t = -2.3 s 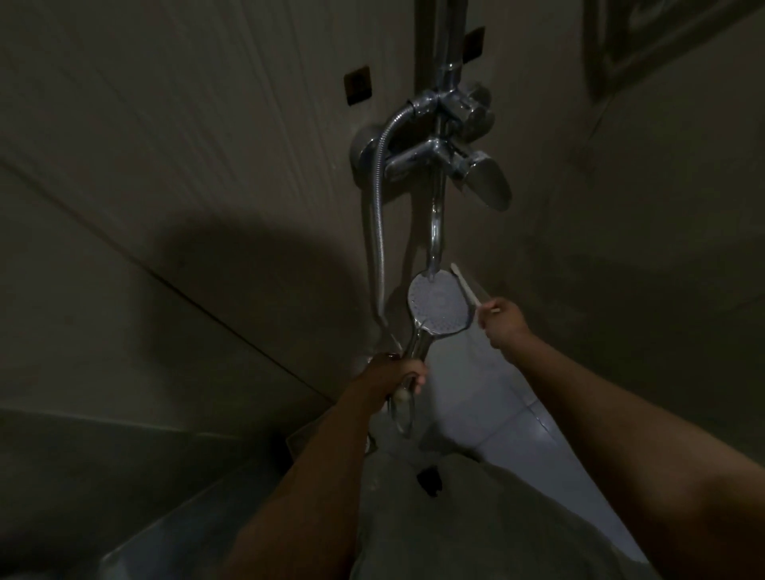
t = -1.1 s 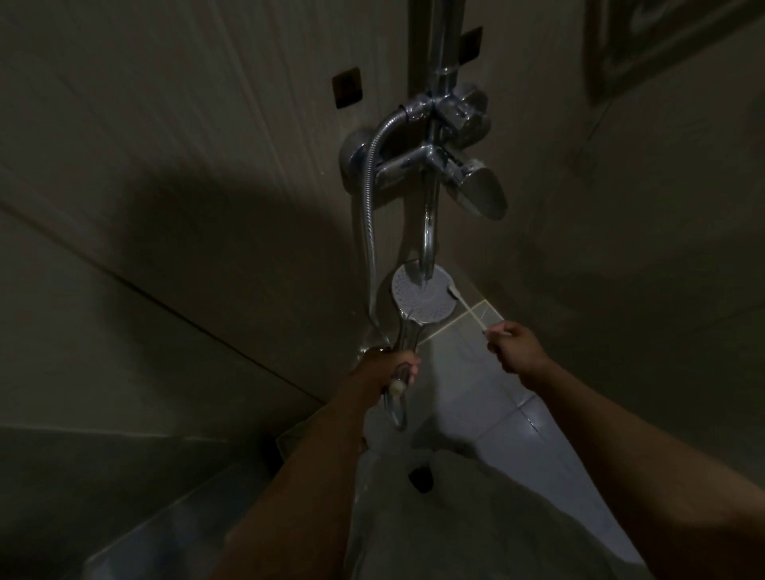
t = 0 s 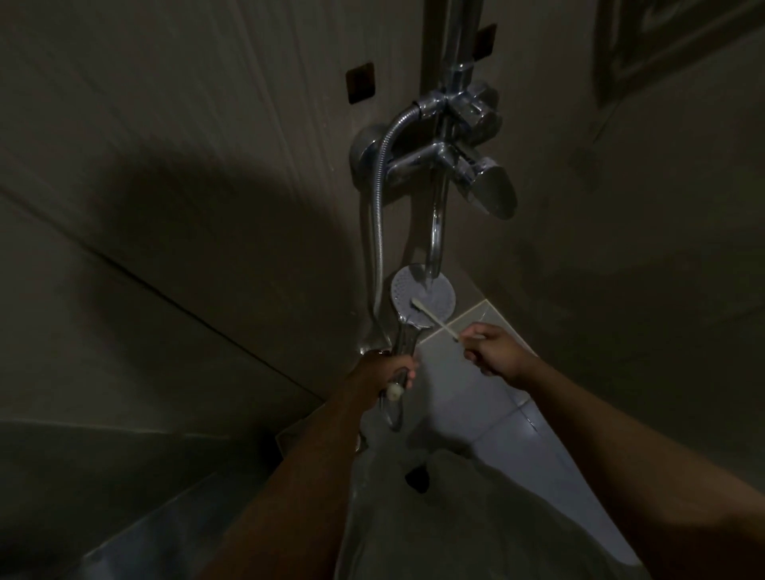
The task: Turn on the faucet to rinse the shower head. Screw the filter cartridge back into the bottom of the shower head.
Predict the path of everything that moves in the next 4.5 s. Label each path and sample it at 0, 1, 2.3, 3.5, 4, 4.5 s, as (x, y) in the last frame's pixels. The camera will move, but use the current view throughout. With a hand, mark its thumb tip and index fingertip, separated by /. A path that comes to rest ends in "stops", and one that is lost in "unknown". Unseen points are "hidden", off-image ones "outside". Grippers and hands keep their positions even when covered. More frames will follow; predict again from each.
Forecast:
chrome handheld shower head: (421, 305) (448, 306) (432, 297) (453, 305) (541, 258) (658, 156)
white toothbrush with dark bristles: (442, 325) (542, 289) (555, 200) (547, 268) (603, 320) (654, 279)
flexible metal shower hose: (379, 287) (374, 287) (378, 284) (376, 296) (382, 303) (400, 309)
left hand: (423, 363)/(418, 370) (432, 366)/(431, 371) (422, 352)/(423, 356) (444, 357)/(439, 369) (515, 337)/(510, 331) (629, 273)/(629, 259)
right hand: (465, 338)/(461, 343) (533, 308)/(532, 314) (537, 215)/(527, 208) (532, 284)/(523, 280) (581, 338)/(577, 333) (638, 289)/(647, 272)

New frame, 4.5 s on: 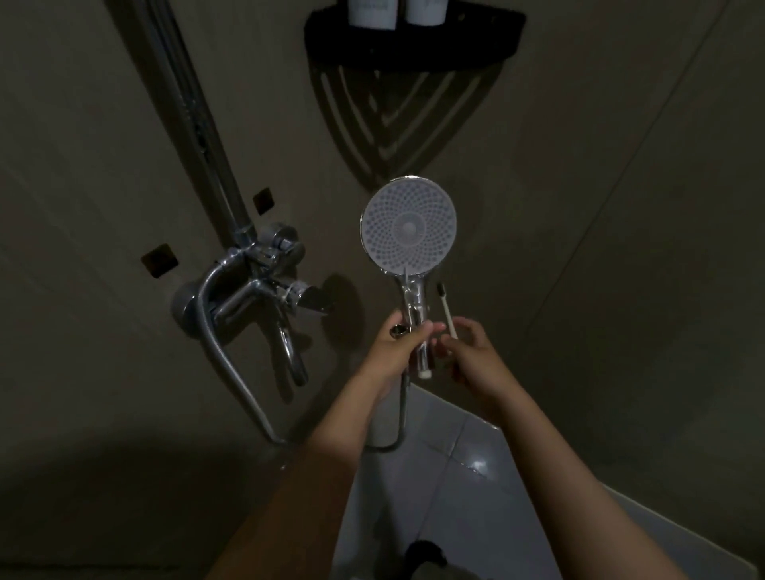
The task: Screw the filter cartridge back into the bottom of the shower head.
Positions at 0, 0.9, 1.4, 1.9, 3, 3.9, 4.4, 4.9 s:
chrome handheld shower head: (410, 245) (574, 234) outside outside outside hidden hidden hidden
white toothbrush with dark bristles: (451, 323) (575, 304) outside hidden hidden hidden hidden hidden
flexible metal shower hose: (270, 434) (289, 445) (423, 552) outside outside outside outside outside
left hand: (432, 326)/(428, 316) (529, 327)/(533, 303) outside outside outside outside outside outside
right hand: (444, 335)/(446, 319) (525, 307)/(518, 315) outside outside outside unknown

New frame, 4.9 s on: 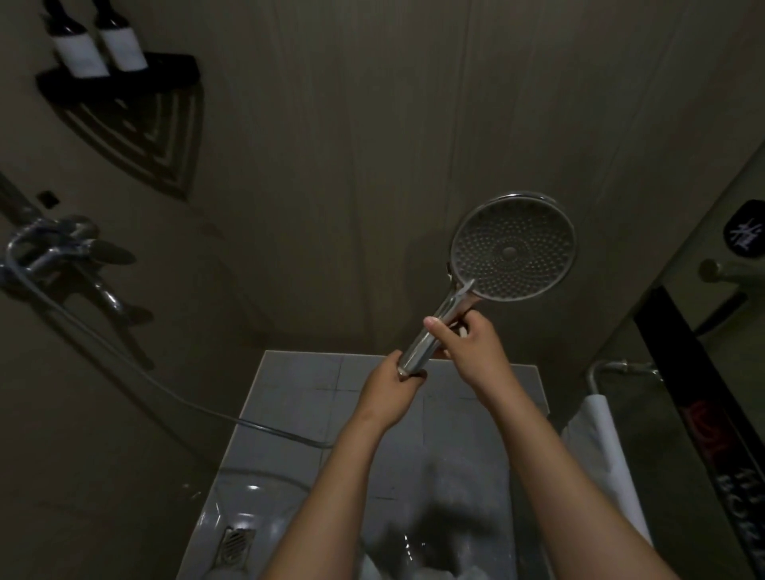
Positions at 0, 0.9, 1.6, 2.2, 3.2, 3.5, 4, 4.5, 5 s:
chrome handheld shower head: (502, 259) (507, 266) (529, 278) (523, 275) (520, 275) (528, 269) (527, 275) (532, 277) (533, 271)
white toothbrush with dark bristles: (453, 282) hidden (478, 295) (479, 295) (472, 296) (470, 292) (472, 296) (482, 295) (481, 290)
flexible metal shower hose: (185, 403) (174, 405) (173, 418) (172, 396) (165, 407) (173, 397) (170, 410) (175, 405) (174, 402)
left hand: (424, 372)/(422, 361) (425, 383)/(433, 387) (422, 382)/(420, 372) (415, 377)/(416, 371) (409, 376)/(408, 371) (401, 365)/(406, 372) (411, 374)/(403, 362) (421, 369)/(409, 362) (411, 373)/(416, 370)
right hand: (426, 317)/(432, 316) (437, 326)/(450, 329) (451, 322)/(454, 323) (447, 321)/(455, 324) (444, 318)/(448, 322) (446, 312)/(451, 316) (446, 316)/(448, 318) (451, 315)/(458, 320) (452, 313)/(457, 317)

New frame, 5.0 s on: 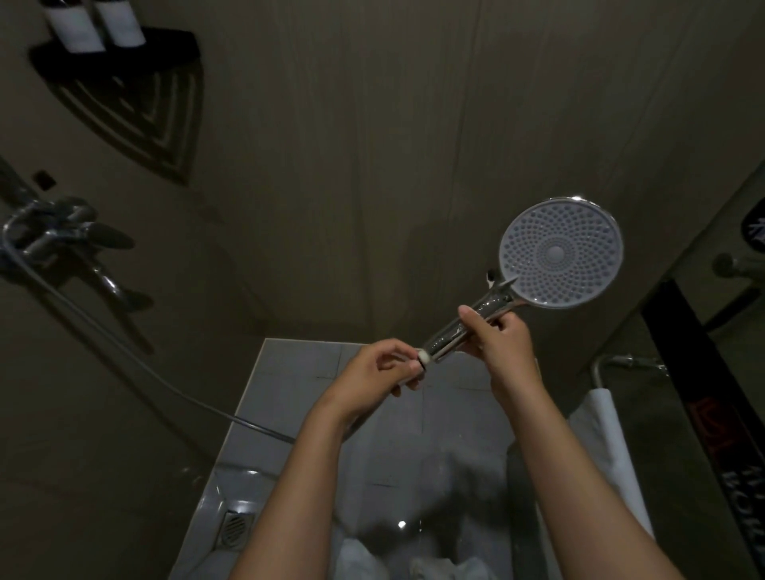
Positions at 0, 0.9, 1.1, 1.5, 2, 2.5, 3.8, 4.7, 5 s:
white toothbrush with dark bristles: (491, 282) (486, 286) (490, 286) (484, 287) (476, 288) (484, 283) stops
flexible metal shower hose: (177, 391) (174, 396) (174, 397) (171, 413) (175, 400) (173, 406) stops
left hand: (417, 365)/(422, 361) (427, 381)/(414, 367) (430, 379)/(413, 364) (423, 374)/(424, 369) (415, 377)/(427, 384) (415, 375)/(422, 380) (422, 367)/(417, 360) (419, 378)/(423, 375) (416, 370)/(422, 382)

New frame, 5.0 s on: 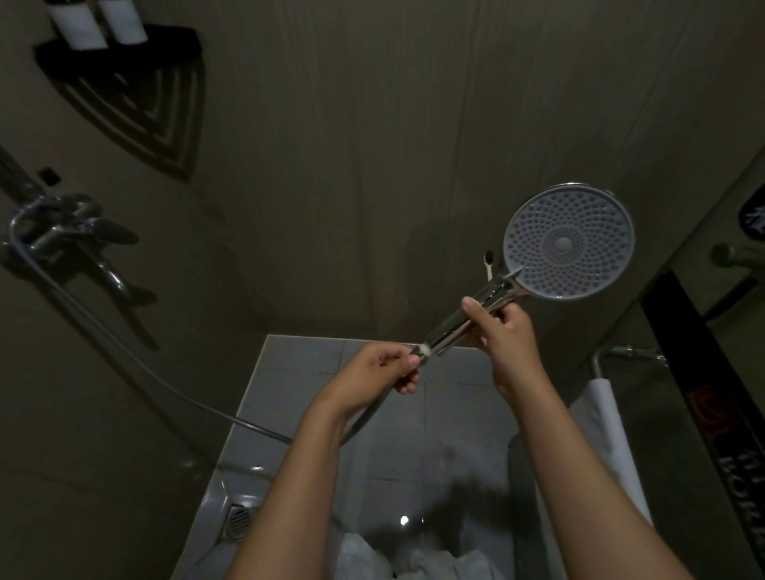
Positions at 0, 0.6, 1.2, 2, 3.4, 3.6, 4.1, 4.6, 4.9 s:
chrome handheld shower head: (555, 254) (551, 257) (547, 253) (565, 241) (539, 243) (540, 243) (537, 240) (544, 242) (554, 247)
white toothbrush with dark bristles: (490, 274) (492, 278) (490, 275) (500, 263) (472, 270) (470, 269) (469, 264) (483, 261) (492, 266)
left hand: (418, 359)/(423, 371) (428, 373)/(417, 361) (425, 362)/(430, 373) (426, 351)/(425, 349) (414, 343)/(432, 362) (410, 342)/(416, 360) (412, 346)/(402, 345) (426, 356)/(411, 342) (417, 348)/(415, 335)
right hand: (464, 299)/(469, 304) (464, 302)/(469, 305) (463, 303)/(469, 304) (467, 288)/(472, 292) (453, 292)/(456, 295) (451, 290)/(455, 294) (449, 287)/(451, 290) (452, 289)/(456, 288) (462, 290)/(466, 294)

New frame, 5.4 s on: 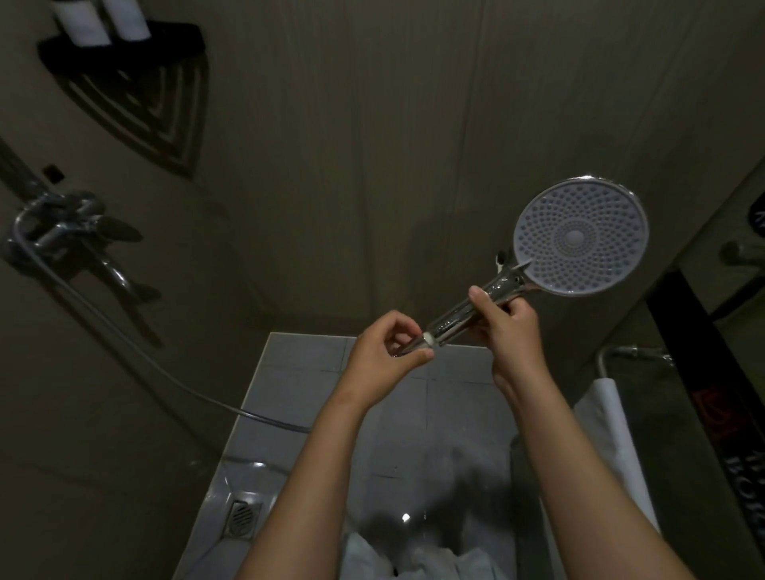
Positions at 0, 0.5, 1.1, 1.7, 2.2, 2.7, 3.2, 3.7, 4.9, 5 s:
chrome handheld shower head: (565, 246) (565, 243) (547, 233) (549, 234) (543, 239) (548, 243) (551, 248) (553, 247) (558, 256) (558, 255)
left hand: (430, 350)/(420, 339) (431, 355)/(432, 354) (429, 345)/(429, 355) (429, 342)/(418, 341) (431, 354)/(412, 338) (430, 354)/(414, 340) (415, 346)/(432, 349) (435, 362)/(424, 344) (436, 372)/(422, 352) (439, 371)/(430, 356)

